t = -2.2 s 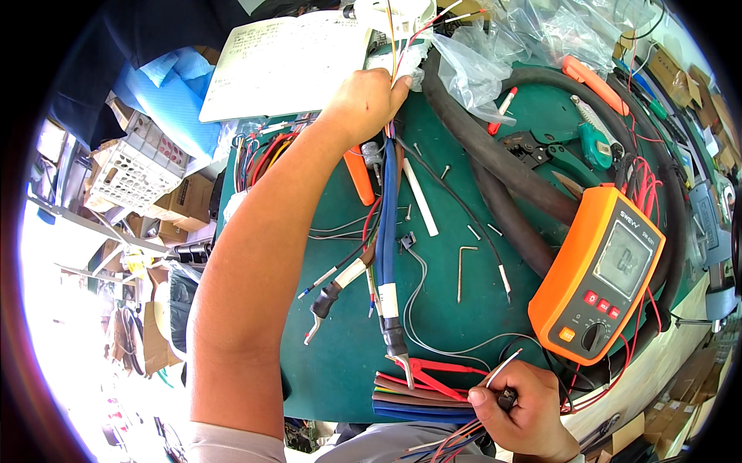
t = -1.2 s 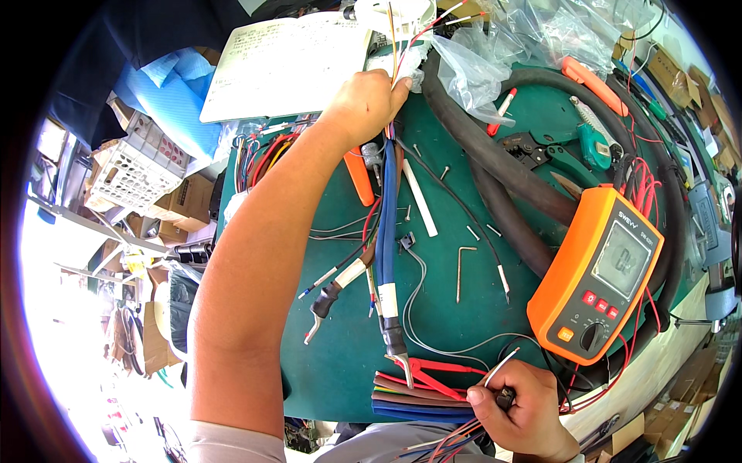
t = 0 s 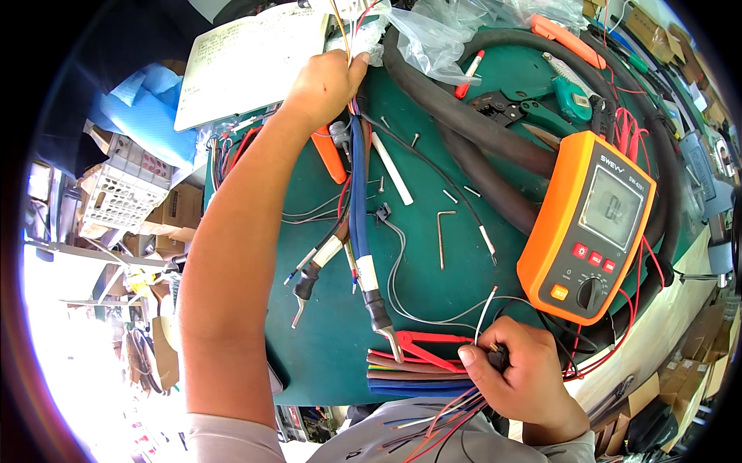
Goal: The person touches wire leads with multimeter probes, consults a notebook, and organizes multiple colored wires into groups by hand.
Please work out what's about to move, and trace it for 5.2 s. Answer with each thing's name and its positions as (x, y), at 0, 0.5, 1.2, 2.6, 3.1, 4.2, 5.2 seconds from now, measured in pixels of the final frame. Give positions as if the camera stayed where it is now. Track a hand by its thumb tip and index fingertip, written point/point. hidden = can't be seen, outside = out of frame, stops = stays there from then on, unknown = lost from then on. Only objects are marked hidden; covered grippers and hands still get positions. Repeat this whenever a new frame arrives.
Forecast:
black cable with multicolored wire bundle: (358, 156) (360, 154) (350, 160) (348, 160) (354, 158) (378, 154) (391, 150)
black multimeter clip probe: (497, 358) (497, 356) (485, 354) (475, 345) (476, 338) (479, 310) (512, 327)
left hand: (367, 58)/(344, 80) (367, 58)/(341, 80) (352, 98)/(331, 110) (372, 83)/(370, 90) (373, 89)/(371, 96) (386, 76)/(380, 88) (391, 73)/(386, 86)
right hand: (461, 355)/(484, 351) (462, 355)/(484, 351) (454, 356)/(477, 346) (454, 348)/(473, 339) (456, 340)/(472, 332) (468, 310)/(491, 316) (470, 345)/(519, 337)

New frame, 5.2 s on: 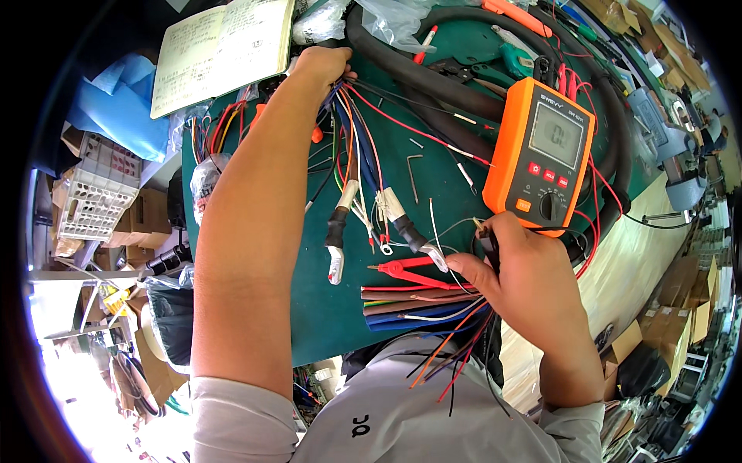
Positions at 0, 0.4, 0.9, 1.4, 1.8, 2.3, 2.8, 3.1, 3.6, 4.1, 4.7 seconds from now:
black cable with multicolored wire bundle: (355, 118) (357, 118) (356, 120) (355, 120) (356, 120) (355, 120) (355, 120) (355, 121) (349, 122) (338, 120) (345, 125)
black multimeter clip probe: (488, 242) (476, 222) (464, 213) (464, 213) (461, 217) (455, 215) (459, 216) (468, 224) (442, 239) stops
right hand: (454, 263)/(496, 251) (455, 254)/(502, 230) (441, 246)/(488, 222) (442, 240)/(486, 225) (442, 245)/(488, 228) (437, 240)/(483, 228) (445, 232)/(484, 226) (462, 236)/(481, 227) (456, 261)/(463, 231) (496, 321)/(498, 304) (505, 335)/(503, 319)

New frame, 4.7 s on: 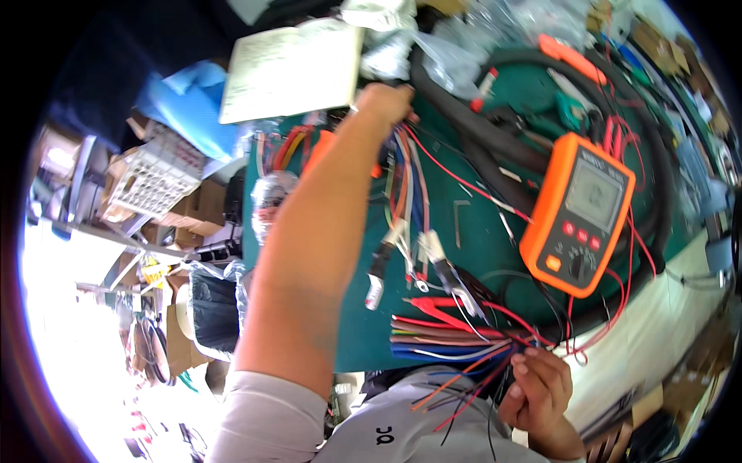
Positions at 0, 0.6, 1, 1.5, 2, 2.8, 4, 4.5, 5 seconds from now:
black cable with multicolored wire bundle: (406, 159) (412, 160) (409, 153) (408, 154) (409, 156) (419, 152) (396, 140) (386, 139) (399, 139)
left hand: (413, 88)/(406, 107) (418, 88)/(413, 106) (413, 85)/(410, 100) (414, 86)/(410, 101) (412, 86)/(410, 102) (416, 81)/(409, 101) (409, 74)/(405, 81) (406, 78)/(401, 86) (408, 78)/(410, 100)
right hand: (516, 381)/(517, 366) (510, 355)/(506, 339) (508, 355)/(505, 341) (508, 355)/(505, 341) (507, 354)/(504, 340) (514, 352)/(509, 337) (380, 191)/(385, 215) (379, 192)/(375, 206) (397, 181)/(391, 189)

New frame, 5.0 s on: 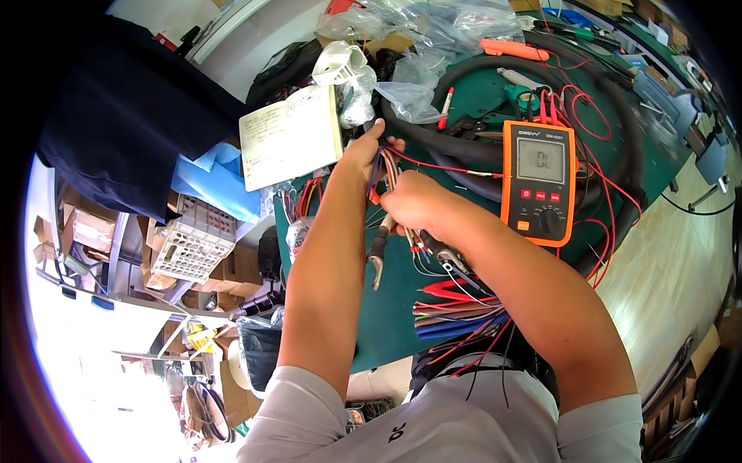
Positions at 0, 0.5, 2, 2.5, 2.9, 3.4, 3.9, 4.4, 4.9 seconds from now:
black cable with multicolored wire bundle: (386, 172) (386, 178) (391, 175) (393, 177) (390, 173) (399, 174) (400, 194) (411, 172) (410, 164)
left hand: (382, 121)/(389, 138) (383, 129)/(394, 141) (381, 131)/(392, 144) (388, 137)/(398, 149) (390, 129)/(400, 142) (398, 139)/(400, 152) (408, 161)/(423, 174) (424, 167)/(427, 179) (413, 163)/(419, 173)
right hand: (389, 204)/(387, 212) (385, 212)/(387, 226) (393, 200)/(400, 207) (400, 203)/(407, 206) (399, 205)/(404, 205) (412, 208)/(413, 206) (399, 189)/(415, 203) (390, 147)/(411, 149) (374, 139)/(382, 144)

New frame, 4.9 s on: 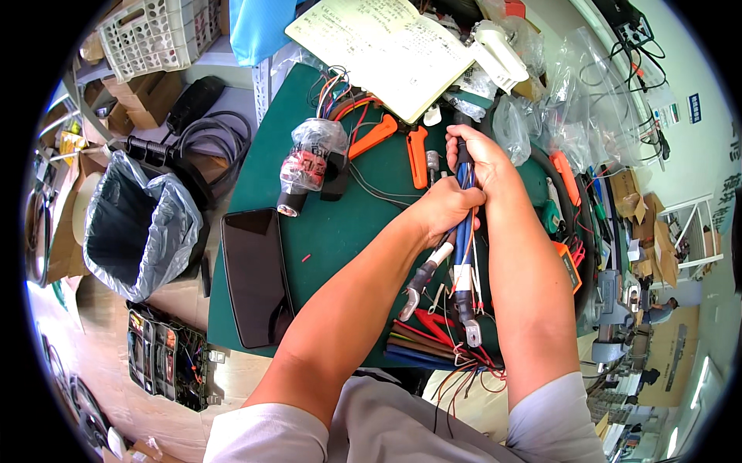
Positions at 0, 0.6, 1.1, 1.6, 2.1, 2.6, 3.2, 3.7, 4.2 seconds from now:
black cable with multicolored wire bundle: (466, 182) (469, 186) (471, 187) (477, 206) (471, 202) (466, 202) (463, 190) stops
left hand: (487, 195)/(481, 205) (485, 202)/(480, 211) (491, 196)/(486, 205) (466, 164)/(493, 185) (469, 173)/(488, 189) (467, 176)/(484, 192) (482, 185)/(474, 196) (488, 195)/(487, 196) (490, 199)/(488, 198)
right hand: (448, 125)/(448, 135) (448, 143)/(451, 150) (449, 140)/(451, 148) (460, 180)/(491, 196) (485, 198)/(479, 207) (477, 212)/(481, 204) (468, 144)/(481, 158) (448, 135)/(449, 141) (447, 143)/(450, 154)

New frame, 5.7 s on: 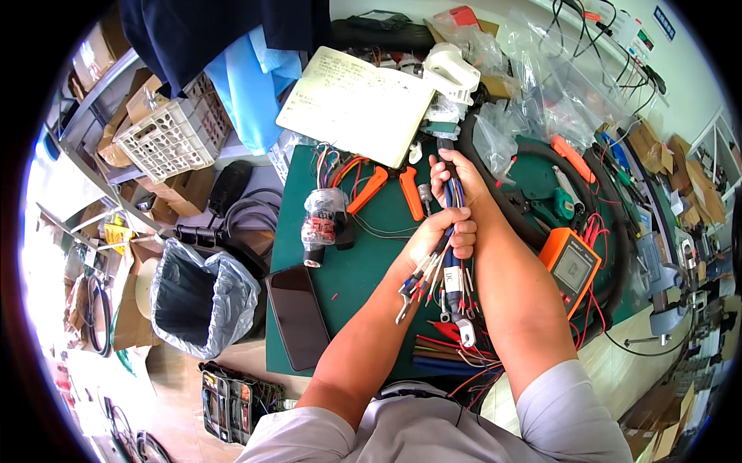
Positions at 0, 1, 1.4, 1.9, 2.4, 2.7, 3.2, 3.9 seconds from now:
black cable with multicolored wire bundle: (453, 199) (460, 215) (461, 214) (464, 220) (460, 213) (461, 215) (460, 207) (458, 207)
left hand: (465, 209)/(461, 215) (477, 226)/(472, 238) (478, 227)/(473, 238) (484, 226)/(479, 242) (476, 227)/(470, 237) (479, 226)/(473, 238) (475, 219)/(464, 230) (474, 221)/(466, 234)
right hand: (437, 152)/(435, 161) (440, 176)/(446, 184) (444, 183)/(448, 189) (452, 192)/(455, 195) (442, 184)/(447, 192) (441, 181)/(452, 187) (442, 149)/(443, 159) (430, 167)/(435, 178)

